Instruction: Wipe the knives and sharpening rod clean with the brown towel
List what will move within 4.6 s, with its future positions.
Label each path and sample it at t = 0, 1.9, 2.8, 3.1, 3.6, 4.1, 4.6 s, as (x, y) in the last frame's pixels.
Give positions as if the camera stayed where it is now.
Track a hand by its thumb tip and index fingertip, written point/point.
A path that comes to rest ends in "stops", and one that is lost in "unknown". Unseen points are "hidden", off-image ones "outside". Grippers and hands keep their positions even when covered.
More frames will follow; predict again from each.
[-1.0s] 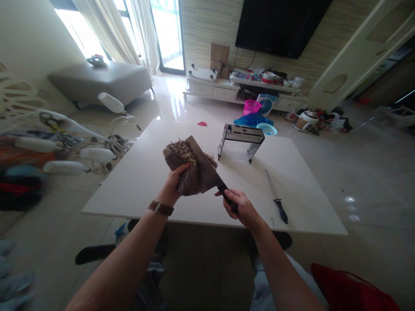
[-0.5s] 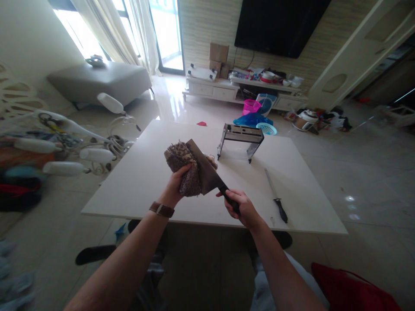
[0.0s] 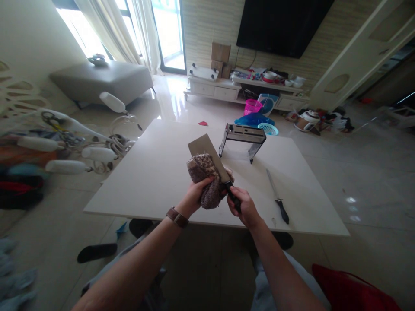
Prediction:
cleaver with black handle: (217, 165) (210, 181) (215, 173) (217, 172) (218, 169) (218, 168) (219, 165)
brown patterned towel: (206, 178) (178, 165) (195, 173) (200, 176) (204, 177) (207, 179) (210, 180)
left hand: (214, 178)/(213, 174) (187, 162)/(190, 160) unknown
right hand: (230, 186)/(224, 193) (227, 194)/(221, 201) (227, 189)/(221, 197) (227, 188)/(223, 197) stops

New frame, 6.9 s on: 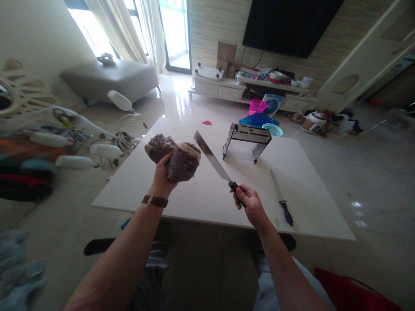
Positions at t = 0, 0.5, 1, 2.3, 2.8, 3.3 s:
cleaver with black handle: (218, 166) (218, 163) (211, 171) (213, 178) (214, 177) (215, 172)
brown patterned towel: (174, 157) (206, 172) hidden hidden (194, 173) (206, 181)
left hand: (174, 151)/(180, 148) (210, 171)/(213, 169) unknown
right hand: (235, 188)/(231, 194) (223, 193)/(224, 193) (220, 197)/(221, 196) (225, 200)/(226, 198) (222, 199)/(224, 199) (225, 202)/(224, 195)

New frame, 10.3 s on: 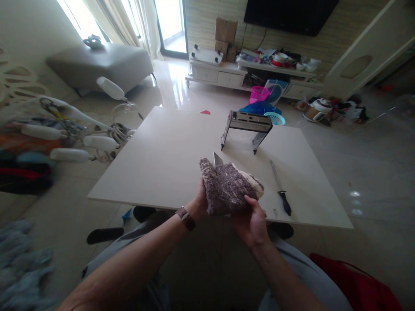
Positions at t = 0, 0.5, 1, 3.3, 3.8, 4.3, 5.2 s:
cleaver with black handle: (218, 161) (212, 172) (227, 167) (239, 168) (234, 160) (238, 165) (233, 163)
brown patterned towel: (230, 187) (259, 179) (254, 171) (255, 182) (265, 172) (260, 177) (253, 176)
left hand: (214, 170)/(229, 172) (212, 180)/(206, 181) (218, 179)/(218, 186) (221, 184)/(221, 193) (220, 180)/(220, 187) (225, 185)/(224, 191) (219, 182)/(219, 189)
right hand: (245, 195)/(241, 188) (271, 178)/(269, 173) (254, 173)/(257, 164) (269, 167)/(261, 163) (276, 170)/(267, 166) (258, 171)/(256, 174) (250, 175)/(251, 172)

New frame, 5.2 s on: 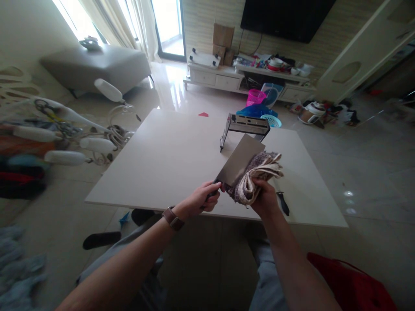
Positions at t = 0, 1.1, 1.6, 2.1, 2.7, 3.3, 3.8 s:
cleaver with black handle: (234, 165) (239, 161) (233, 162) (233, 168) (236, 169) (236, 179) (235, 181)
brown patterned towel: (254, 177) (245, 180) (243, 179) (252, 179) (253, 178) (262, 176) (266, 175)
left hand: (222, 184)/(221, 190) (226, 184)/(218, 194) (221, 182)/(217, 194) (220, 182)/(214, 195) (224, 185)/(220, 197) (225, 189)/(216, 200) (224, 189)/(213, 199)
right hand: (251, 176)/(252, 173) (234, 181)/(238, 176) (233, 180)/(238, 175) (241, 179)/(246, 173) (242, 178)/(247, 173) (253, 174)/(258, 170) (258, 172)/(262, 169)

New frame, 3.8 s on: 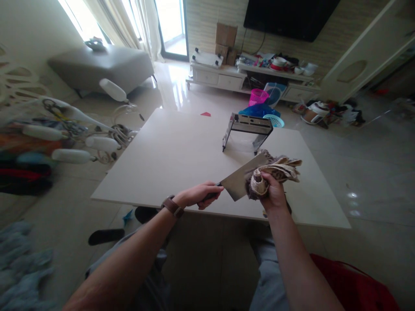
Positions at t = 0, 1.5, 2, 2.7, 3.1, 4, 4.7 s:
cleaver with black handle: (237, 180) (239, 174) (237, 175) (237, 171) stops
brown patterned towel: (268, 175) (279, 172) (261, 178) (268, 176) (259, 179) (280, 174) (257, 179)
left hand: (226, 188)/(215, 197) (224, 182)/(218, 192) (228, 186)/(222, 197) (223, 181)/(219, 192) (229, 187)/(224, 197) (223, 182)/(219, 192) (229, 186)/(224, 196)
right hand: (260, 172)/(264, 169) (272, 168)/(275, 165) (253, 173)/(258, 170) (263, 170)/(265, 167) (253, 174)/(256, 171) (274, 169)/(275, 167) (251, 174)/(253, 171)

